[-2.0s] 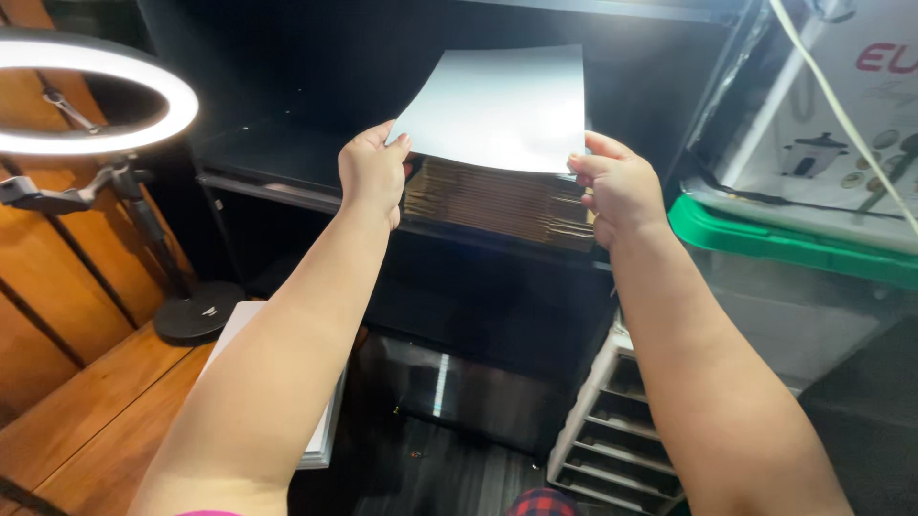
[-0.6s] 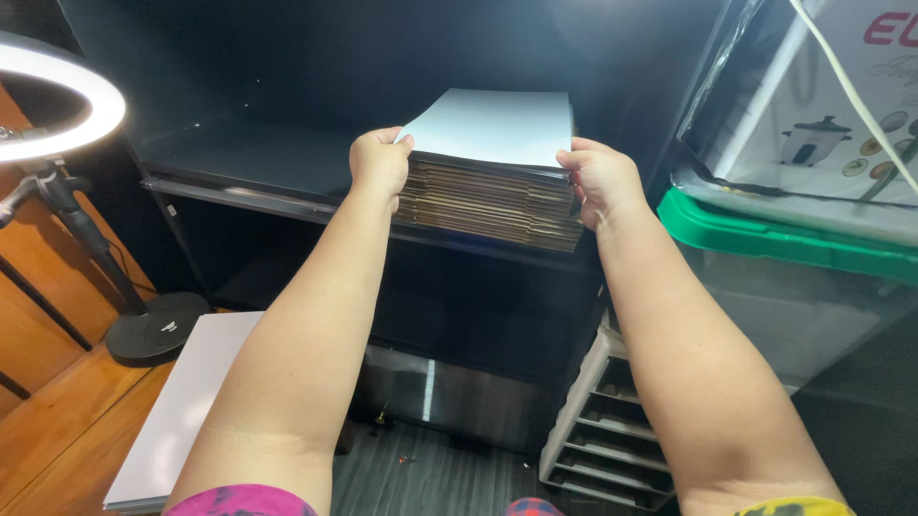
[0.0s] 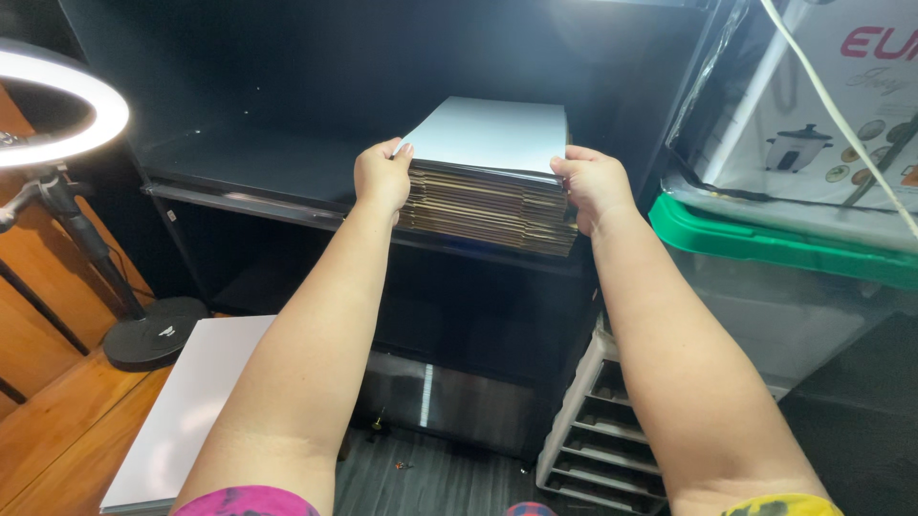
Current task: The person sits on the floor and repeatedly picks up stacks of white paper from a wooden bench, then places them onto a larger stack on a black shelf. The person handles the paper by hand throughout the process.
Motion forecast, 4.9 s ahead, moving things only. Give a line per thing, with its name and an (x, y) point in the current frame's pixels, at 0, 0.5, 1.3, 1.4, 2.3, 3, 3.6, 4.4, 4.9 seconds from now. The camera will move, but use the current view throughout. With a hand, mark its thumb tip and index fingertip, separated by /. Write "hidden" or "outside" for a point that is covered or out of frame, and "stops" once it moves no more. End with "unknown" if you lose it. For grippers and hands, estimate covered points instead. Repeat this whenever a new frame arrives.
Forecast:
thin stack of glossy white paper: (492, 135) (495, 134) (498, 136) (497, 137) (489, 167) stops
left hand: (411, 149)/(401, 146) (410, 148)/(400, 147) (411, 158)/(408, 148) (410, 159)/(409, 150) (283, 392)/(271, 374) (240, 490)/(224, 462) (237, 487)/(226, 462) (235, 489)/(226, 463) (223, 490)/(208, 469)
right hand: (544, 165)/(554, 151) (543, 167)/(557, 156) (560, 185)/(559, 171) (560, 188)/(555, 173) (490, 299)/(489, 281) (343, 423)/(339, 414) (270, 491)/(280, 442) (264, 488)/(282, 443) (263, 481)/(278, 444)

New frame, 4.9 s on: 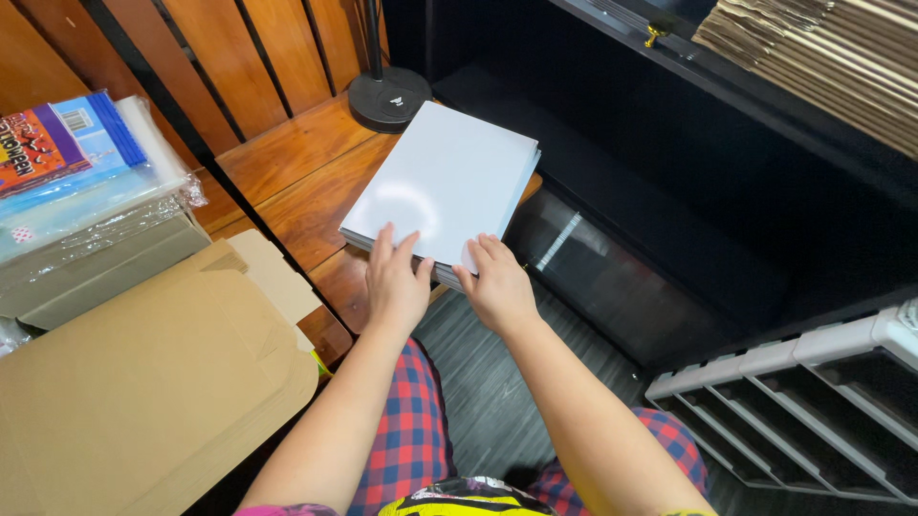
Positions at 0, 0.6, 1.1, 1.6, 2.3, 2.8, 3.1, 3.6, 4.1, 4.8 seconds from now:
thin stack of glossy white paper: (443, 183) (446, 180) (452, 183) (449, 190) (450, 198) (451, 198) (451, 198) (450, 190) (454, 141) outside
left hand: (425, 259)/(417, 236) (380, 218)/(331, 213) (378, 217)/(349, 205) (388, 236)/(360, 227) (384, 263)/(369, 258) (379, 256)/(368, 247) (389, 259)/(370, 246) (386, 243)/(363, 228) (350, 218)/(330, 190) outside
right hand: (455, 268)/(472, 244) (460, 264)/(478, 252) (476, 264)/(496, 251) (497, 273)/(510, 248) (513, 264)/(519, 240) (526, 251)/(524, 248) (512, 259)/(516, 251) (514, 249)/(513, 232) (549, 213)/(526, 183) outside

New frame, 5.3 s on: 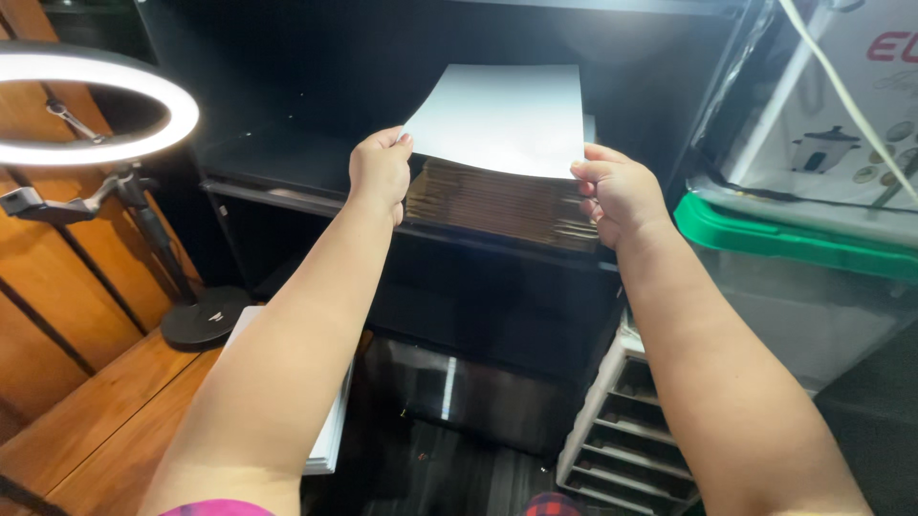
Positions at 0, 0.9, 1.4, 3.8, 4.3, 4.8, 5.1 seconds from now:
thin stack of glossy white paper: (503, 119) (528, 129) (525, 136) (510, 174) stops
left hand: (411, 134)/(408, 129) (442, 139)/(441, 137) (439, 142)/(438, 142) (308, 436)/(298, 418) (296, 466)/(283, 436) (286, 459)/(283, 436) (286, 457)/(287, 435)

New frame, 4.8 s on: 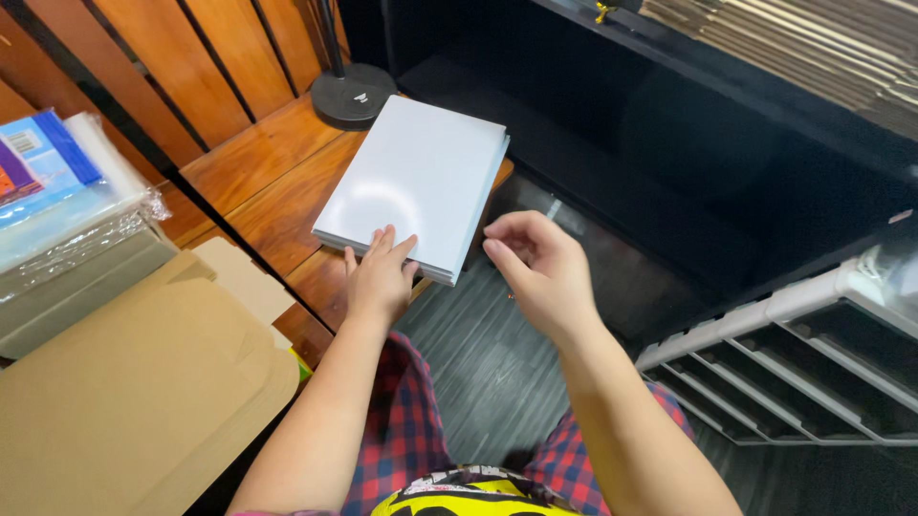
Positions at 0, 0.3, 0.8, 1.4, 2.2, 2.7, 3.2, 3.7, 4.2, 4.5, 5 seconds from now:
thin stack of glossy white paper: (416, 183) (416, 183) (416, 183) (400, 181) (407, 179) (407, 171) (395, 177) (404, 192) (407, 190) (407, 190) (404, 171)
left hand: (414, 263)/(413, 241) (412, 261)/(415, 241) (359, 208)/(345, 200) (320, 249)/(321, 226) (328, 204)/(322, 205) (332, 194)/(320, 185) (335, 213)/(320, 201) (360, 256)/(337, 238) (363, 265)/(335, 249) (363, 264)/(340, 249) (352, 240)/(327, 219)
right hand: (489, 246)/(493, 233) (446, 271)/(452, 236) (447, 275)/(453, 244) (446, 275)/(452, 244) (444, 275)/(458, 246) (462, 244)/(478, 234) (471, 242)/(482, 224) (492, 252)/(496, 235) (483, 253)/(487, 246) (482, 251)/(489, 239) (486, 232)/(494, 209)

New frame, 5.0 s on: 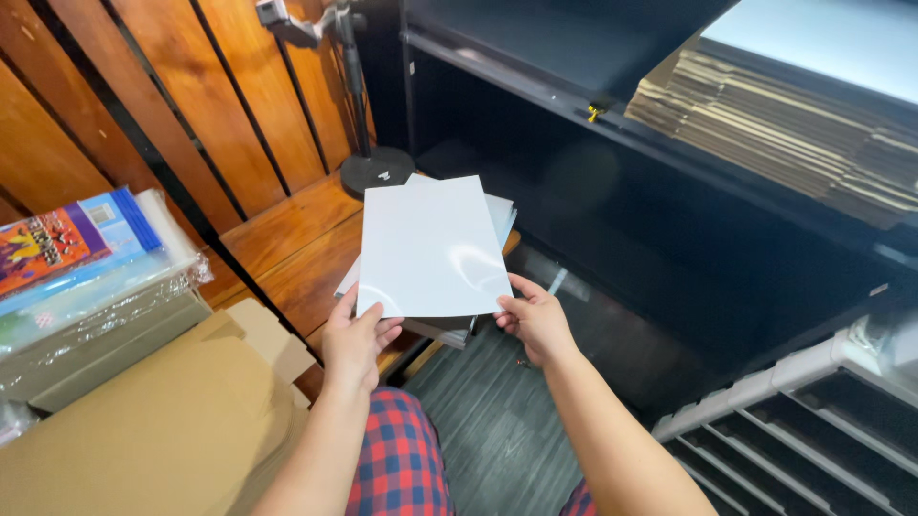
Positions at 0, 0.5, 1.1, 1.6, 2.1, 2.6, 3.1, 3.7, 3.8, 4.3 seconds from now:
thin stack of glossy white paper: (430, 248) (457, 159) outside outside outside (887, 20) (869, 28) stops
left hand: (376, 305)/(353, 286) (371, 242)/(348, 206) (546, 55)/(526, 48) outside (759, 6)/outside (749, 24)/(736, 13) (720, 30)/(708, 24) (712, 34)/(708, 27) stops
right hand: (498, 299)/(505, 278) (560, 231)/(563, 195) (809, 105)/(833, 66) outside outside outside outside outside outside outside

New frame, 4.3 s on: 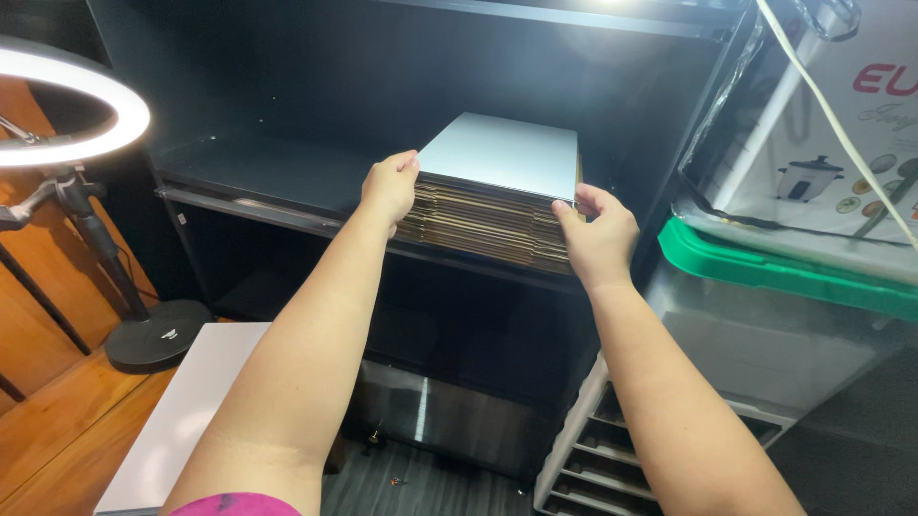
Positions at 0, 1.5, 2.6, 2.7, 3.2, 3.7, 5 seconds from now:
left hand: (414, 164)/(414, 158) (422, 164)/(413, 153) (440, 150)/(420, 156) (439, 160)/(421, 159) (437, 167)/(419, 156) stops
right hand: (558, 204)/(576, 189) (570, 204)/(574, 187) (558, 186)/(561, 176) (556, 186)/(560, 178) (557, 185)/(557, 186) (555, 183)/(557, 190) (566, 208)/(577, 193)

